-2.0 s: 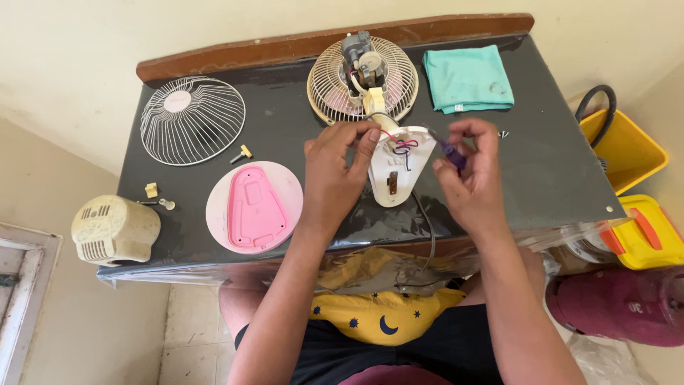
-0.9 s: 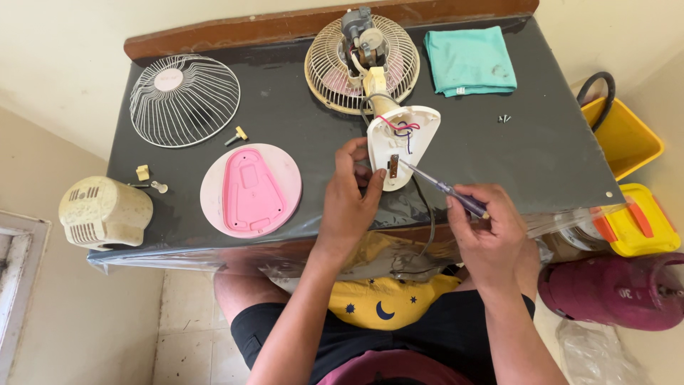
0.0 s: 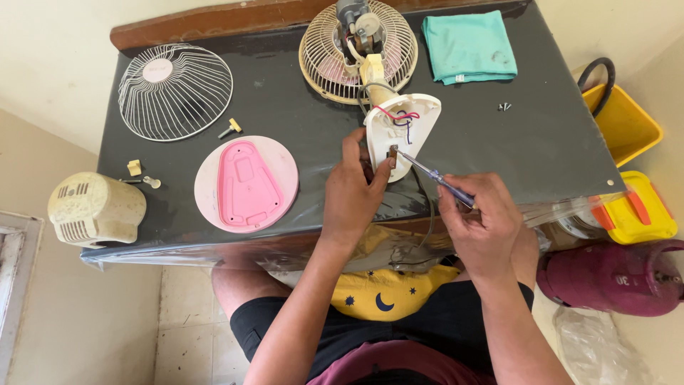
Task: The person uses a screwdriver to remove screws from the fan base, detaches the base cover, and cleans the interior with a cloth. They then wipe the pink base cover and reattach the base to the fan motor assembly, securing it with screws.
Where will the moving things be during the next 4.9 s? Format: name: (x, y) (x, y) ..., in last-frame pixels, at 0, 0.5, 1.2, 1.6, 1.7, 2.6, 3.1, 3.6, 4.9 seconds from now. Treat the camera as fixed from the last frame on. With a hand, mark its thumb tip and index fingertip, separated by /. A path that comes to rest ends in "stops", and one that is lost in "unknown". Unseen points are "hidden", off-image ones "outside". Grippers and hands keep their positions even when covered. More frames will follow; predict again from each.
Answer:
purple-handled screwdriver: (436, 178) (437, 178) (423, 181) (415, 181) stops
left hand: (391, 160)/(366, 131) (391, 162)/(370, 133) (389, 164)/(353, 125) (414, 209)/(425, 177) (412, 208)/(424, 176) (419, 204)/(425, 186) (416, 205)/(427, 182) (415, 203)/(422, 183) (419, 202)/(418, 189)
right hand: (440, 187)/(451, 180) (438, 186)/(450, 182) (428, 196)/(437, 183) (421, 205)/(439, 203) (420, 208)/(439, 204) (422, 213)/(439, 208) (421, 214)/(441, 208) (421, 214)/(435, 209) (429, 218)/(437, 213)

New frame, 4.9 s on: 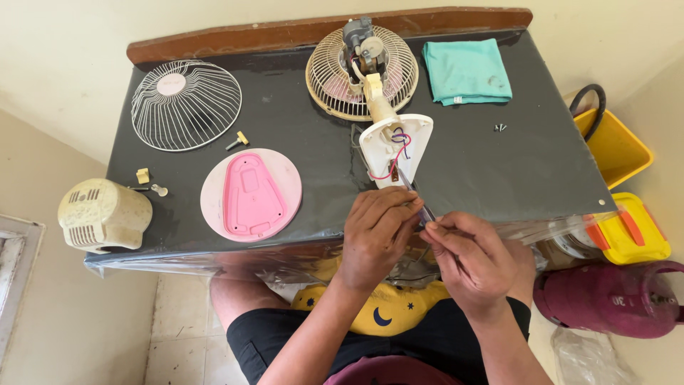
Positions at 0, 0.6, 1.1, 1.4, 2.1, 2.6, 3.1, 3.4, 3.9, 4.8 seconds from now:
right hand: (427, 229)/(435, 224) (421, 231)/(447, 219) (424, 230)/(440, 223) (426, 229)/(439, 222) (420, 231)/(428, 224) (420, 235)/(437, 217) (425, 228)/(439, 224) (423, 227)/(435, 224) (415, 237)/(443, 221) (412, 234)/(427, 230)

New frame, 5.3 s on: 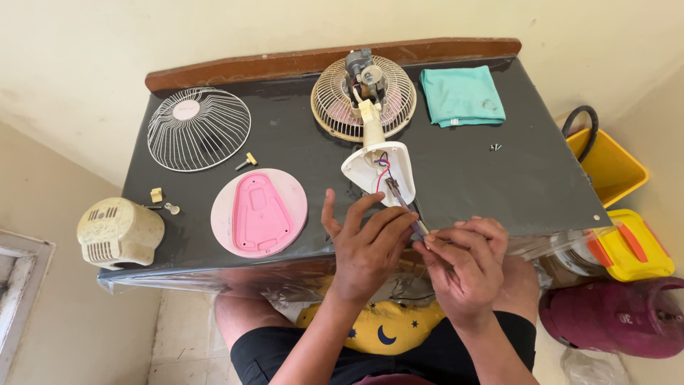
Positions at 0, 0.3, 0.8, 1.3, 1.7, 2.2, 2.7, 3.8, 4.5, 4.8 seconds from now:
right hand: (413, 242)/(430, 241) (411, 248)/(440, 236) (410, 245)/(417, 247) (408, 248)/(413, 253) (404, 250)/(417, 255) (406, 250)/(410, 251) (409, 247)/(419, 242) (416, 250)/(416, 242) (421, 246)/(425, 241) (419, 247)/(423, 239)

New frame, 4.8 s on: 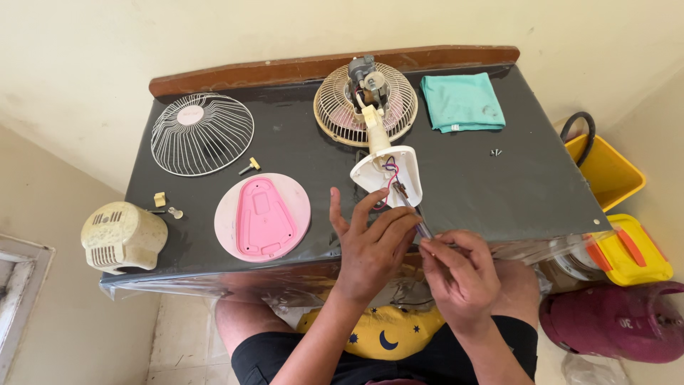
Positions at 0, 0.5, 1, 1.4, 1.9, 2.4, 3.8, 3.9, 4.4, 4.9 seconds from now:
purple-handled screwdriver: (415, 216) (415, 218) (415, 218) (421, 218) (437, 209) stops
left hand: (415, 226)/(417, 218) (413, 229)/(417, 220) (414, 228)/(418, 220) (398, 213)/(398, 200) (396, 191)/(394, 181) stops
right hand: (422, 248)/(426, 241) (420, 253)/(420, 245) (419, 250)/(423, 246) (435, 244)/(440, 237) (455, 232)/(464, 222) (458, 228)/(466, 218) stops

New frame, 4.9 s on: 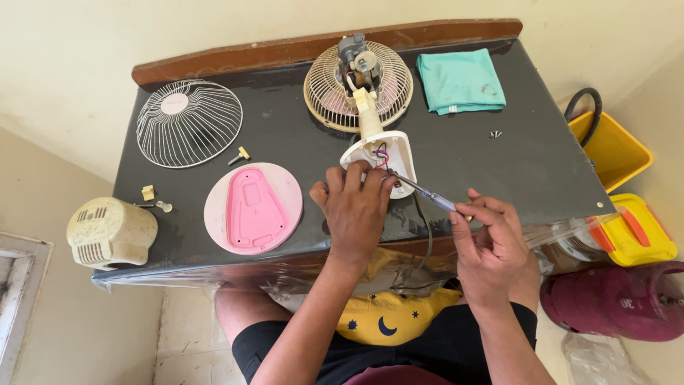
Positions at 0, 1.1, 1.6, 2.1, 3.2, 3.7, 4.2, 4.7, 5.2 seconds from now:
purple-handled screwdriver: (433, 197) (437, 198) (489, 207) (530, 187) (505, 204) (446, 230) (424, 229) stops
small metal screw: hidden (397, 185) (449, 197) (470, 171) (480, 160) stops
left hand: (391, 179)/(382, 173) (398, 192)/(389, 189) (450, 207)/(447, 199) (462, 187)/(464, 184) (468, 197)/(467, 179) (441, 243)/(446, 215) (421, 251)/(428, 227) (418, 245)/(423, 222) (416, 239)/(425, 221)
right hand: (455, 213)/(460, 206) (461, 213)/(468, 208) (515, 226)/(523, 223) (542, 209)/(552, 205) (522, 228)/(532, 221) (456, 258)/(466, 257) (426, 268)/(435, 261) (429, 259)/(432, 254) (429, 258)/(431, 253)

